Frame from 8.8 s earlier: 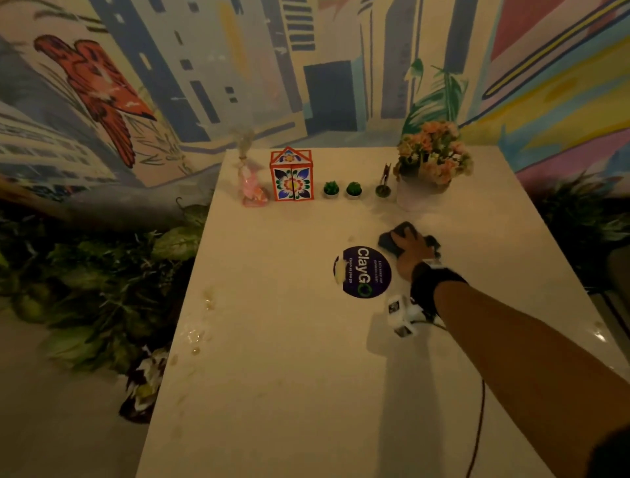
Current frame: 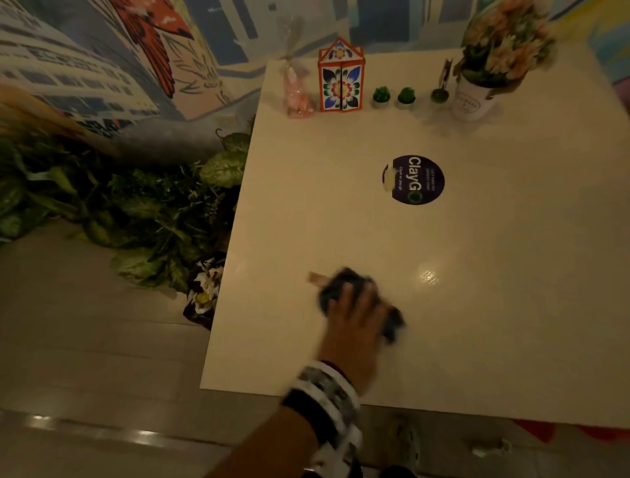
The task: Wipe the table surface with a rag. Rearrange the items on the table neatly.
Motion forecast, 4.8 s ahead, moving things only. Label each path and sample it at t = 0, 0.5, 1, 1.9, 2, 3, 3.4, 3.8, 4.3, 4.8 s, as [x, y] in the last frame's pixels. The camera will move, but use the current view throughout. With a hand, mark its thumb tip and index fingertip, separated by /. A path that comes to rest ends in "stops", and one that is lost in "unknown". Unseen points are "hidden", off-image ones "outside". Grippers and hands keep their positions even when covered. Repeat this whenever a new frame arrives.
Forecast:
pot of peach flowers: [497, 57] [497, 57] [497, 57] [497, 57] [497, 57] [497, 57] [497, 57] [493, 55] [505, 93] [534, 99]

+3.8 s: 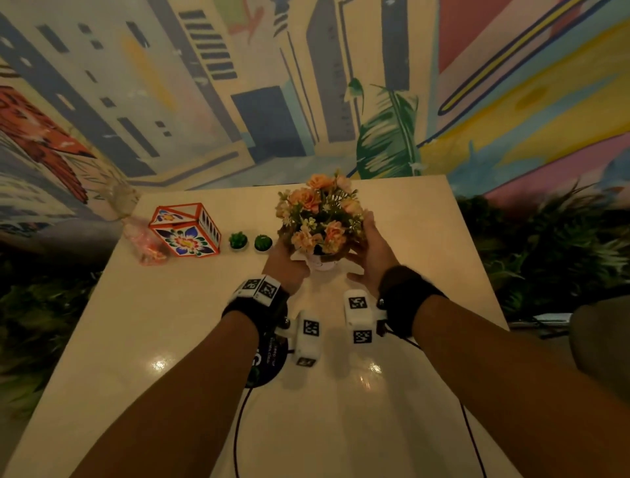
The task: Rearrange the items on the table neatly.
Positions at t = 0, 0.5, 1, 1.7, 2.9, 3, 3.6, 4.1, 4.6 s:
pot of peach flowers: [320, 220] [328, 265] [352, 277] [358, 285] [384, 291] stops
left hand: [309, 274]/[302, 236] [316, 310]/[303, 280] [339, 325]/[319, 290] [349, 335]/[327, 296] [300, 307]/[287, 293] [281, 288]/[272, 279] unknown
right hand: [369, 206]/[346, 220] [376, 243]/[353, 250] [389, 255]/[366, 261] [399, 265]/[370, 268] [458, 299]/[419, 308] [442, 333]/[426, 336] unknown

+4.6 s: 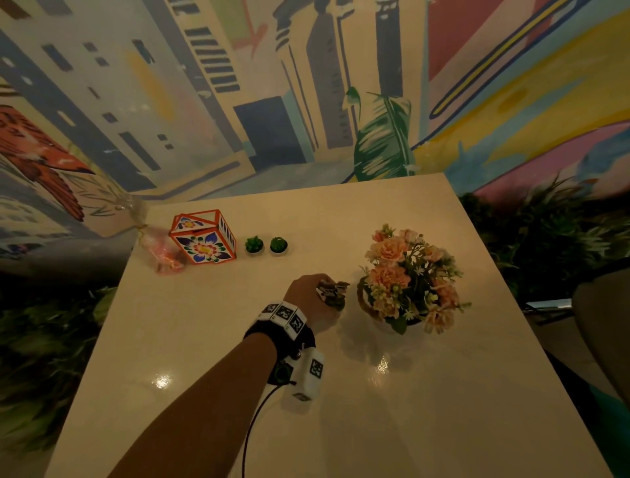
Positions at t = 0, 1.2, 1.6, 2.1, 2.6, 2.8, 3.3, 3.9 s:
tiny spiky succulent in white pot: [254, 245] [254, 245] [245, 262] [232, 286] [216, 313] [231, 310] [281, 318] [277, 320]
tiny round cactus in white pot: [279, 245] [279, 245] [279, 245] [275, 245] [269, 290] [266, 310] [300, 318] [300, 318]

